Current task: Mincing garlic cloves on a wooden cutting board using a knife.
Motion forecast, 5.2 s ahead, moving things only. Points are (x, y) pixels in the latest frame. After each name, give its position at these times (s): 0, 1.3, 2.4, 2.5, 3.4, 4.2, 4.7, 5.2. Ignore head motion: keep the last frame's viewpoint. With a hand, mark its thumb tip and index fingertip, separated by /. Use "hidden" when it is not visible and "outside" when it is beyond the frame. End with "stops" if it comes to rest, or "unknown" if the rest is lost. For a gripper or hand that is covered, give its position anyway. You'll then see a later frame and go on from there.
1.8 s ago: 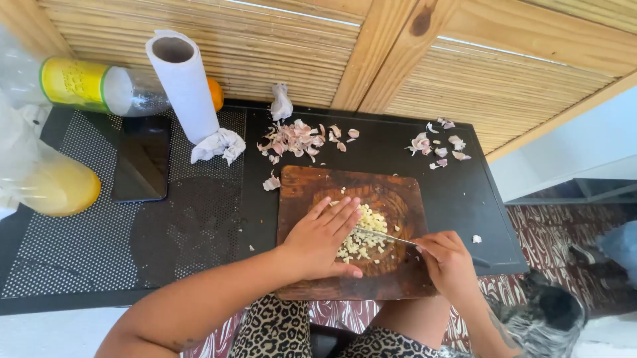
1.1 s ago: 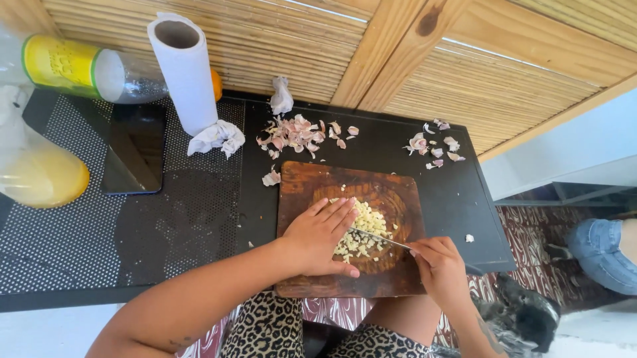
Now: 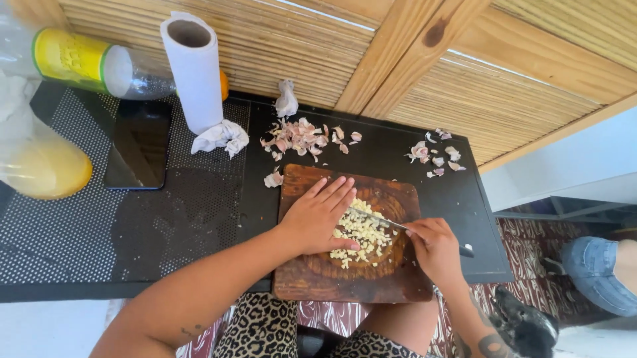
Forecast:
large kitchen knife with black handle: (398, 226) (400, 228) (388, 215) (387, 215) (385, 216) (386, 218) (387, 217) (389, 227)
left hand: (357, 252)/(355, 191) (352, 255)/(353, 189) (351, 237)/(346, 175) (352, 237)/(346, 176) (348, 233)/(346, 172) (348, 236)/(348, 173) (346, 240)/(340, 180) (349, 250)/(352, 182)
right hand: (410, 231)/(406, 230) (409, 232)/(404, 230) (399, 220)/(395, 217) (399, 219)/(394, 216) (397, 222)/(395, 218) (397, 224)/(395, 221) (398, 222)/(393, 218) (401, 233)/(398, 229)

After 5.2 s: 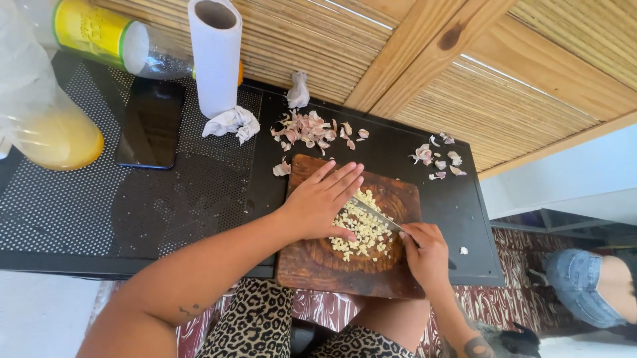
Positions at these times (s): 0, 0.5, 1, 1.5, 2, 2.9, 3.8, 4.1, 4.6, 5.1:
large kitchen knife with black handle: (394, 226) (403, 232) (404, 231) (402, 240) (404, 247) (412, 243) (370, 296) (380, 301) (406, 272) (370, 263)
left hand: (355, 245)/(362, 178) (360, 251)/(370, 182) (354, 252)/(351, 191) (348, 269)/(354, 200) (352, 277)/(361, 207) (366, 321)/(411, 269) (372, 271)/(395, 226) (370, 256)/(386, 204) (377, 257)/(393, 199) (379, 306)/(406, 248)
right hand: (404, 232)/(401, 228) (408, 238)/(405, 235) (412, 237)/(407, 232) (409, 245)/(404, 243) (409, 252)/(404, 252) (406, 265)/(402, 258) (377, 323)/(370, 305) (393, 339)/(384, 323) (402, 315)/(413, 282) (370, 299)/(392, 288)

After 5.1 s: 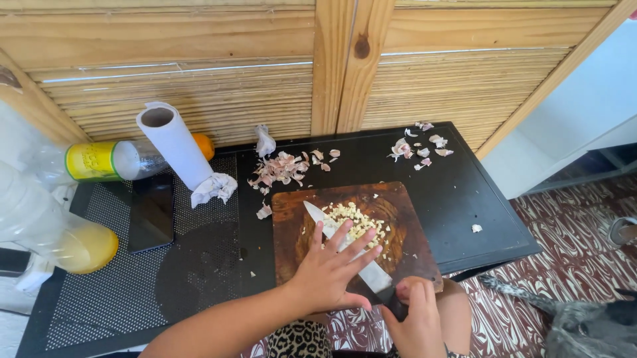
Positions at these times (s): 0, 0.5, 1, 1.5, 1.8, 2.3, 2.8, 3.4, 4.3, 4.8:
large kitchen knife with black handle: (370, 272) (396, 281) (420, 280) (393, 284) (390, 289) (421, 286) (387, 270) (349, 316) (327, 306) (418, 305)
pile of minced garlic: (355, 229) (355, 229) (355, 229) (355, 229) (355, 229) (355, 229) (355, 229) (346, 250) (354, 245) (352, 246)
left hand: (369, 312)/(381, 247) (364, 276)/(356, 218) (292, 196)/(352, 210) (282, 194)/(345, 207) (317, 228)/(349, 214) (323, 230)/(340, 199) (296, 195)/(291, 162) (271, 199)/(263, 161) (249, 187)/(241, 156) (248, 188)/(243, 155)
right hand: (382, 309)/(399, 291) (416, 324)/(431, 302) (440, 332)/(438, 317) (416, 325)/(409, 309) (416, 329)/(410, 312) (436, 334)/(439, 312) (415, 278)/(405, 268) outside/(363, 313) (335, 346)/(340, 296) (419, 343)/(427, 303)

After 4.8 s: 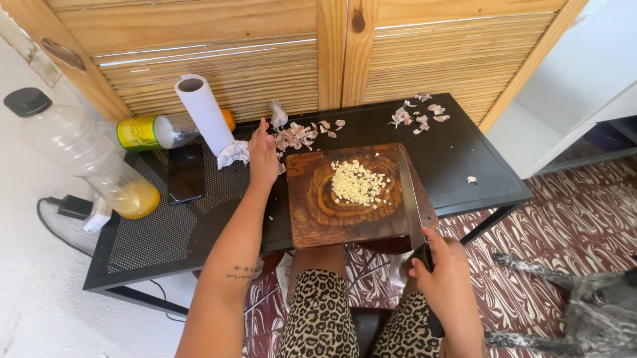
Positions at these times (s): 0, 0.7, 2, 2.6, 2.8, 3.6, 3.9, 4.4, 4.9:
large kitchen knife with black handle: (415, 229) (395, 218) (390, 239) (401, 242) (388, 248) (377, 151) (381, 165) (392, 167) (405, 170)
left hand: (269, 138)/(263, 118) (269, 137)/(264, 118) (351, 200)/(367, 161) (291, 141)/(340, 140) (289, 140)/(337, 137) (236, 134)/(275, 118) (238, 135)/(277, 117) (243, 135)/(281, 119) (244, 135)/(281, 119)
right hand: (417, 259)/(423, 228) (397, 252)/(400, 219) (398, 292)/(392, 263) (410, 297)/(408, 266) (397, 294)/(398, 261) (407, 161)/(396, 152) (408, 168)/(397, 163) (420, 172)/(407, 166) (436, 180)/(423, 172)

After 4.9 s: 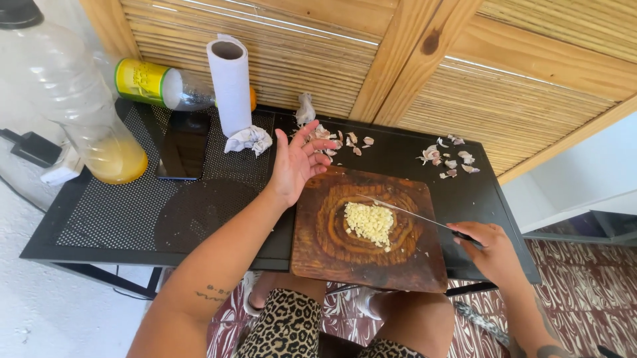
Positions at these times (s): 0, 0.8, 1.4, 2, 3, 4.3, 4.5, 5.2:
large kitchen knife with black handle: (428, 220) (425, 245) (422, 230) (411, 237) (432, 236) (431, 228) (435, 225) (431, 218)
left hand: (273, 130)/(318, 124) (278, 131)/(319, 122) (278, 129)/(319, 120) (382, 201)/(381, 168) (402, 214)/(401, 182) (400, 210)/(400, 182) (400, 207)/(400, 178) (394, 204)/(391, 180)
right hand: (458, 241)/(449, 230) (462, 254)/(444, 238) (454, 244)/(442, 231) (435, 246)/(435, 243) (443, 238)/(438, 237) (425, 228)/(422, 230) (429, 226)/(426, 228) (423, 217)/(424, 223)

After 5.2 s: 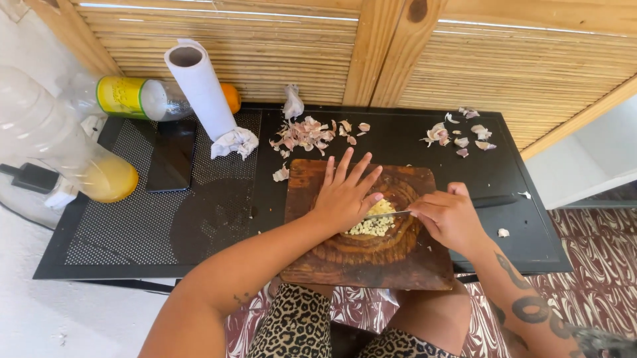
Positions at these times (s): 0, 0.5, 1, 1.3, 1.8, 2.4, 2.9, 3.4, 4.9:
large kitchen knife with black handle: (423, 209) (425, 206) (415, 202) (413, 202) (411, 199) (416, 214) (417, 220) (418, 228) (403, 201)
left hand: (382, 196)/(379, 170) (380, 194)/(376, 170) (383, 195)/(377, 168) (383, 196)/(378, 172) (384, 194)/(377, 168) (386, 202)/(383, 174) (387, 205)/(384, 176) (387, 209)/(388, 180) (388, 202)/(379, 172)
right hand: (414, 209)/(416, 215) (412, 206)/(416, 209) (409, 205)/(413, 207) (408, 202)/(410, 204) (406, 200)/(407, 201) (414, 213)/(418, 217) (417, 218)/(419, 221) (419, 226)/(420, 230) (406, 199)/(403, 202)

